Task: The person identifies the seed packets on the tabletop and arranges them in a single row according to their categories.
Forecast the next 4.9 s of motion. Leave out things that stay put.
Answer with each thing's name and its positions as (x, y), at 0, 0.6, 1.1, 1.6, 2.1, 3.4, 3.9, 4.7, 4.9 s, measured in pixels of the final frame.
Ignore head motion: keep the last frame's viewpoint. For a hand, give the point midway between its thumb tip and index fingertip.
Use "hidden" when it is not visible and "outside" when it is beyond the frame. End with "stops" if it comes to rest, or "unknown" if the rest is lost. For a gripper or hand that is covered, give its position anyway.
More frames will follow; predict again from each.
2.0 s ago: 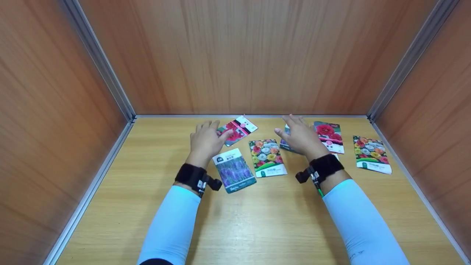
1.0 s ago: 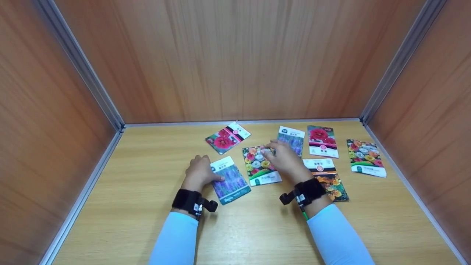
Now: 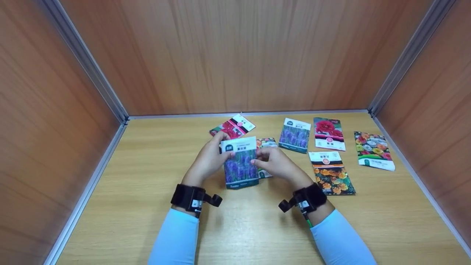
lavender seed packet: (240, 163) (249, 144) (249, 136) (249, 133) (249, 132) (212, 137) (184, 159) (178, 157) (166, 155)
left hand: (229, 146) (232, 137) (233, 139) (231, 134) (230, 135) (194, 139) (166, 164) (183, 166) (170, 164)
right hand: (249, 162) (258, 148) (260, 143) (260, 144) (260, 144) (250, 152) (254, 154) (262, 157) (262, 157)

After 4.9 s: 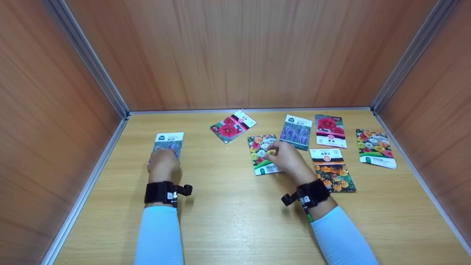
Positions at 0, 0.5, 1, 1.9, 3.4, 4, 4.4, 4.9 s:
lavender seed packet: (166, 150) (152, 148) stops
lavender seed packet: (296, 132) (296, 132) (296, 132) (292, 138) (253, 132) (228, 141) (197, 147) (194, 154)
left hand: (171, 160) (156, 157) (153, 158) (191, 148) (225, 147) (212, 147) (181, 149) (193, 154)
right hand: (263, 154) (263, 154) (265, 153) (291, 153) (265, 142) (252, 152) (257, 160) (268, 161)

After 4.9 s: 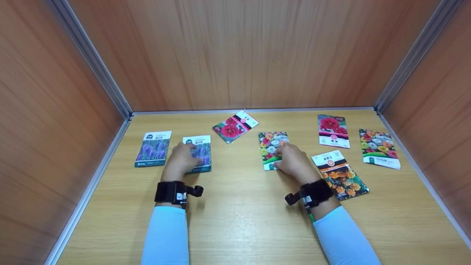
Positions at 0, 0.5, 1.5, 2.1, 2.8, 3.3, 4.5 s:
lavender seed packet: (197, 154) (195, 147) (187, 146) (184, 148) stops
red flower seed packet: (235, 127) (235, 127) (235, 127) (235, 127) (235, 127) (235, 127) (243, 138)
multicolored flower seed packet: (274, 150) (289, 144) (293, 143) stops
left hand: (195, 154) (197, 154) (186, 155) (184, 159) (188, 154) (187, 155) (227, 155)
right hand: (271, 161) (285, 156) (254, 164) (254, 164) (256, 161) stops

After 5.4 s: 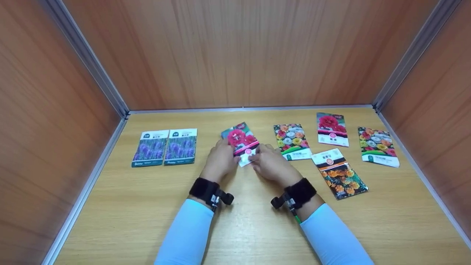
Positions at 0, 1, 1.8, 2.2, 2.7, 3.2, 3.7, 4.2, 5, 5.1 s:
red flower seed packet: (242, 144) (227, 147) (211, 144) stops
orange marigold seed packet: (339, 174) (339, 174) (339, 174) (339, 174) (339, 174) (339, 174) (339, 174) (334, 173) (328, 170) (328, 170)
left hand: (233, 157) (221, 158) (215, 158) (216, 155) (217, 153) (220, 153) (245, 167) (244, 168) stops
right hand: (247, 164) (245, 168) (245, 168) (245, 168) (245, 168) (257, 154) (310, 140) (331, 142) (341, 146) (341, 146)

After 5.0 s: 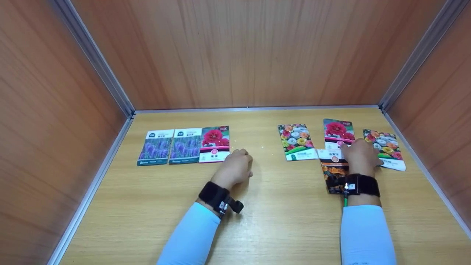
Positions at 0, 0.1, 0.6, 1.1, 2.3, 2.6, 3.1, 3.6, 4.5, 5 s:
red flower seed packet: (339, 135) (339, 135) (334, 136) (336, 138) (284, 125) (267, 137) (256, 145) (248, 143) (244, 141) (244, 141)
left hand: (248, 170) (248, 170) (248, 171) (248, 171) (250, 152) (258, 154) (251, 166) (243, 164) stops
right hand: (346, 146) (347, 146) (352, 146) (345, 151) (296, 131) (277, 142) (267, 151) (255, 164) stops

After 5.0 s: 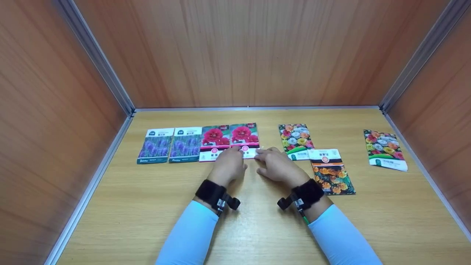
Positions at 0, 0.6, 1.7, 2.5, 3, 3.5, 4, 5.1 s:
multicolored flower seed packet: (297, 141) (297, 141) (297, 142) (282, 141) (283, 141) (277, 140) stops
orange marigold seed packet: (331, 172) (331, 172) (345, 154) stops
right hand: (252, 164) (262, 158) (313, 148) (281, 150) (293, 146) (278, 152) (275, 152) (273, 152)

